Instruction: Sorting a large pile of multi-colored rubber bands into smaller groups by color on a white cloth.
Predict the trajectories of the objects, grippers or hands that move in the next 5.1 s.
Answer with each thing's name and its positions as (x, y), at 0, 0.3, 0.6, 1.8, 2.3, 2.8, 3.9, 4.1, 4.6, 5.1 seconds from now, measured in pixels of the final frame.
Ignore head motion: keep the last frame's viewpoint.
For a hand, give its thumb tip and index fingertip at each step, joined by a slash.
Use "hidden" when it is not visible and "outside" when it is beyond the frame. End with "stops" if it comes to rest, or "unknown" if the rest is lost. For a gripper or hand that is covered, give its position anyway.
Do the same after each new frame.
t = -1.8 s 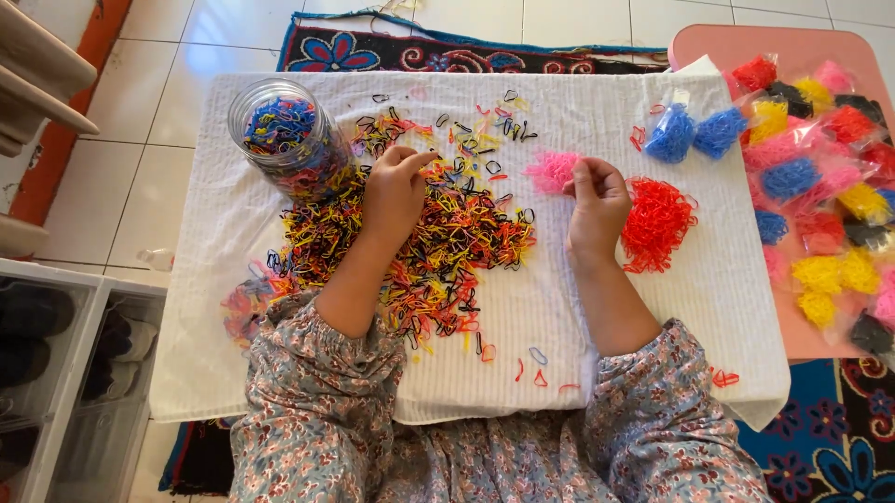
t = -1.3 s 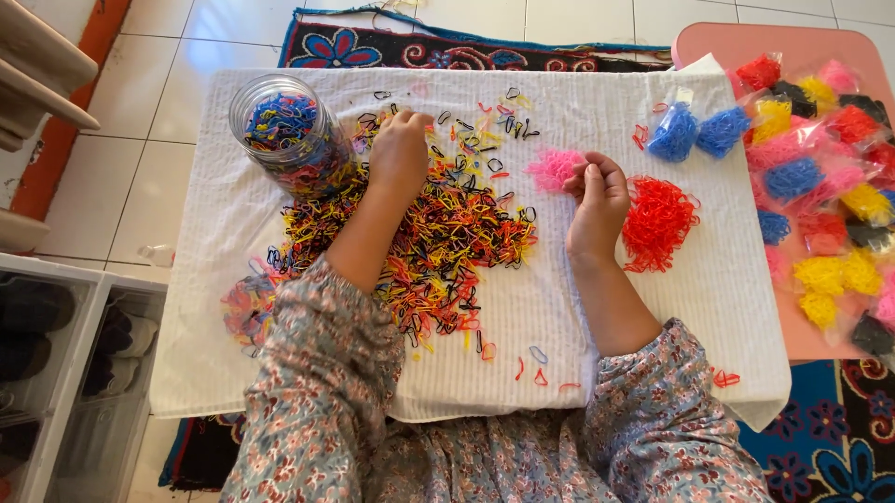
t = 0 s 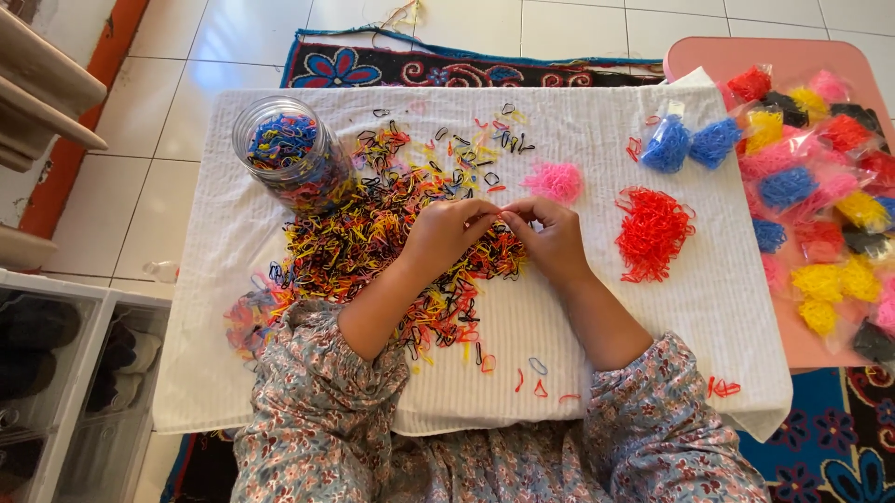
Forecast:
pink rubber band: (501, 212) (552, 186) hidden hidden hidden hidden hidden hidden hidden hidden
pink rubber band: hidden hidden hidden hidden hidden hidden hidden hidden (491, 228) (563, 185)
left hand: (492, 217)/(494, 213) (453, 192)/(461, 184) (414, 150)/(419, 131) (503, 161)/(508, 153) (472, 138)/(468, 138) (517, 198)/(514, 196) (462, 229)/(460, 223) (459, 210)/(456, 208) (484, 226)/(486, 221) (441, 198)/(444, 192)
right hand: (501, 215)/(503, 210) (550, 185)/(553, 183) (585, 180)/(595, 169) (540, 187)/(545, 178) (577, 182)/(579, 165) (522, 197)/(532, 179) (495, 235)/(480, 225) (496, 242)/(477, 238) (491, 235)/(490, 229) (561, 183)/(563, 182)

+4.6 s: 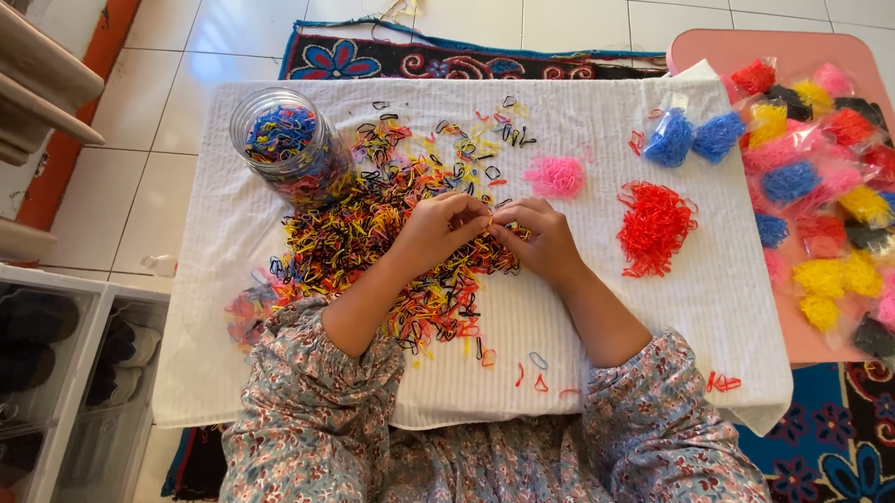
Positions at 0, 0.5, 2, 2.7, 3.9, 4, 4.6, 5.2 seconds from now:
pink rubber band: (491, 221) (564, 178) hidden hidden hidden hidden hidden hidden
pink rubber band: hidden hidden hidden hidden (477, 220) (475, 221) (555, 184) hidden
left hand: (484, 219)/(485, 214) (440, 191)/(443, 185) (478, 242)/(478, 219) (478, 260)/(480, 206) (466, 222)/(466, 218) (470, 226)/(471, 221) (473, 220)/(471, 217) (471, 218)/(468, 215)
right hand: (490, 229)/(490, 222) (561, 176)/(564, 175) (475, 243)/(475, 228) (506, 205)/(509, 203) (483, 232)/(482, 220) (481, 238)/(479, 222) (551, 193)/(553, 185) (572, 183)/(571, 178)

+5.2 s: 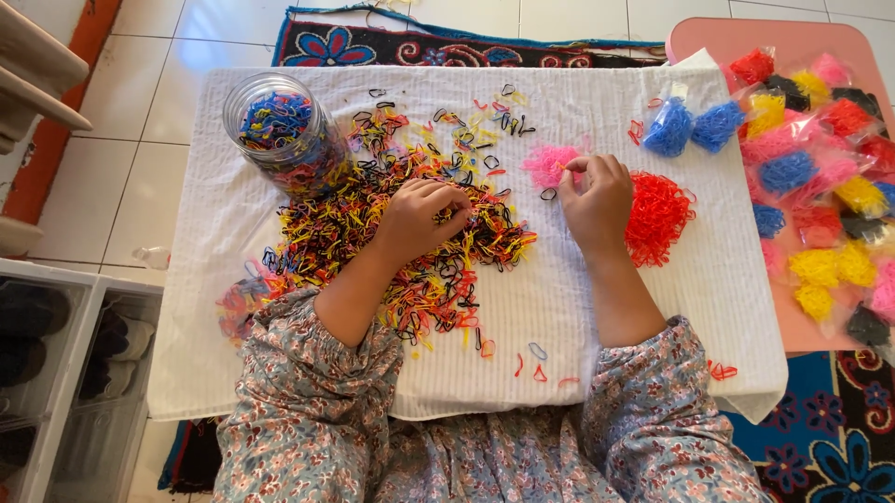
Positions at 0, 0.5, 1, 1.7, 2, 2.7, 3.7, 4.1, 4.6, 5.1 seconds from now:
black rubber band: (548, 194) (521, 213) hidden hidden hidden hidden hidden hidden hidden hidden
pink rubber band: hidden hidden hidden hidden hidden hidden (501, 202) (571, 164) hidden hidden
left hand: (470, 208)/(468, 205) (468, 205)/(467, 202) (468, 204)/(467, 200) (478, 223)/(479, 218) (453, 196)/(456, 191) (445, 230)/(446, 226) (463, 212)/(465, 202) (446, 199)/(447, 197) (414, 300)/(428, 251) (447, 216)/(447, 204)
right hand: (571, 173)/(570, 168) (527, 204)/(524, 197) (502, 222)/(497, 210) (572, 164)/(575, 156) (512, 202)/(507, 190) (502, 225)/(486, 222) (504, 203)/(506, 197) (577, 165)/(577, 154) (547, 174)/(537, 168) (484, 232)/(473, 227)

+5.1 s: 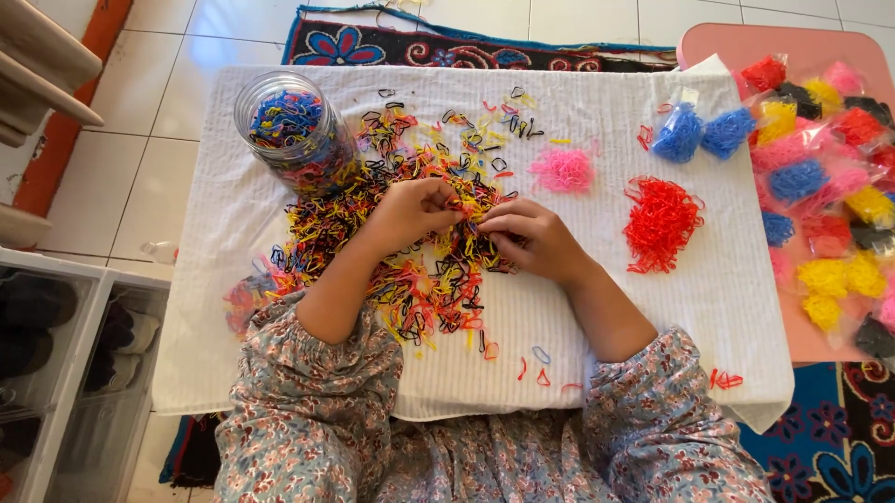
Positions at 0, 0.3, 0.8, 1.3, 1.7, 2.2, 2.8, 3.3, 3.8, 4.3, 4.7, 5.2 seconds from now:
pink rubber band: hidden hidden (487, 216) (508, 203) (555, 178) hidden hidden hidden hidden hidden hidden hidden
left hand: (453, 217)/(454, 205) (471, 211)/(470, 196) (483, 224)/(484, 210) (460, 195)/(467, 183) (460, 198)/(471, 182) (481, 232)/(478, 184) (464, 215)/(472, 194) (478, 229)/(487, 209) (479, 224)/(482, 204) (477, 231)/(483, 206) (494, 222)/(492, 188) (490, 219)/(493, 205)
right hand: (491, 234)/(480, 228) (497, 222)/(492, 211) (496, 221)/(491, 212) (515, 201)/(519, 197) (552, 178)/(558, 175) (598, 173)/(603, 163) (495, 234)/(486, 230) (494, 224)/(491, 216) (496, 221)/(498, 216) (495, 221)/(496, 219) (504, 215)/(513, 205) (495, 222)/(502, 210)

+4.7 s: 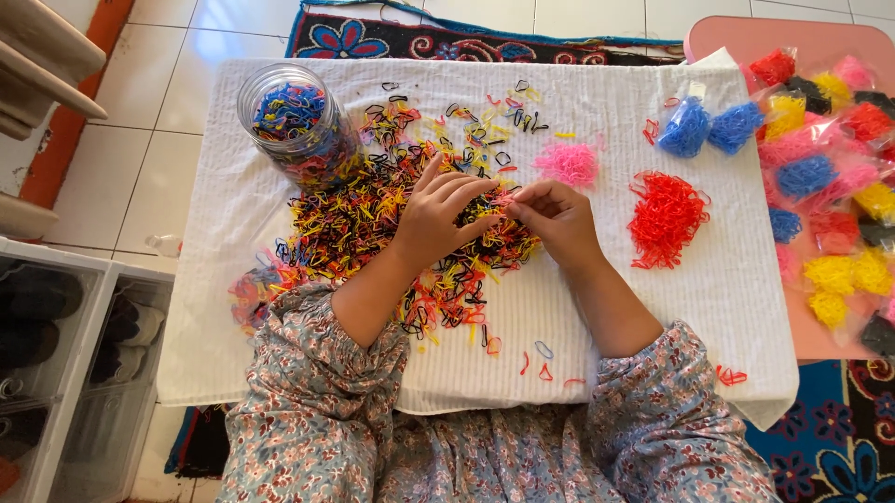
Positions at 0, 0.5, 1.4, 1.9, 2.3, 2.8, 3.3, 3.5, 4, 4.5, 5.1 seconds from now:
pink rubber band: (505, 205) (502, 205) (522, 191) (592, 159) hidden hidden hidden hidden hidden hidden hidden
left hand: (498, 217)/(496, 182) (494, 214)/(497, 200) (488, 210)/(484, 209) (463, 190)/(473, 176) (505, 229)/(505, 215) (570, 132)/(568, 132) (530, 113)/(529, 111) (461, 145)/(470, 140) (452, 251)/(444, 227) (449, 233)/(448, 228) (514, 195)/(508, 180)
right hand: (508, 209)/(517, 200) (499, 217)/(506, 205) (518, 194)/(529, 185) (603, 160)/(604, 148) (572, 168)/(575, 148) (623, 163)/(631, 146) (619, 165)/(623, 148) (586, 171)/(586, 153) (506, 224)/(497, 219) (502, 228)/(490, 223) (519, 193)/(522, 182)

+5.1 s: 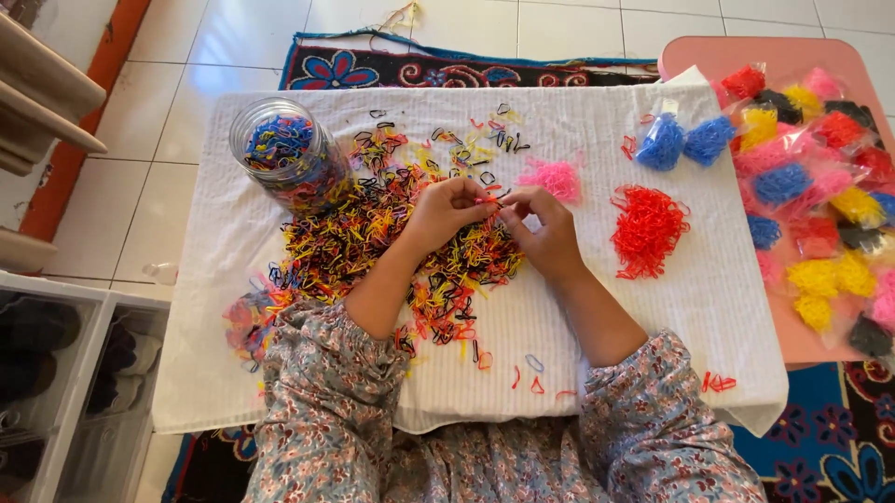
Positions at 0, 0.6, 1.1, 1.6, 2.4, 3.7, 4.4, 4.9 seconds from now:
pink rubber band: (489, 201) (487, 199) (495, 208) (501, 206) (537, 193) hidden hidden hidden
pink rubber band: hidden hidden hidden hidden (493, 191) (495, 208) (571, 173) hidden
left hand: (495, 212)/(489, 198) (493, 208)/(489, 197) (497, 216)/(496, 202) (498, 215)/(501, 194) (489, 197)/(490, 188) (502, 232)/(505, 200) (490, 203)/(488, 192) (458, 173)/(464, 160)
right hand: (500, 210)/(502, 200) (485, 234)/(490, 228) (498, 212)/(501, 207) (506, 209)/(509, 206) (539, 186)/(543, 188) (497, 214)/(498, 210) (576, 177)/(577, 162) (502, 212)/(494, 206)

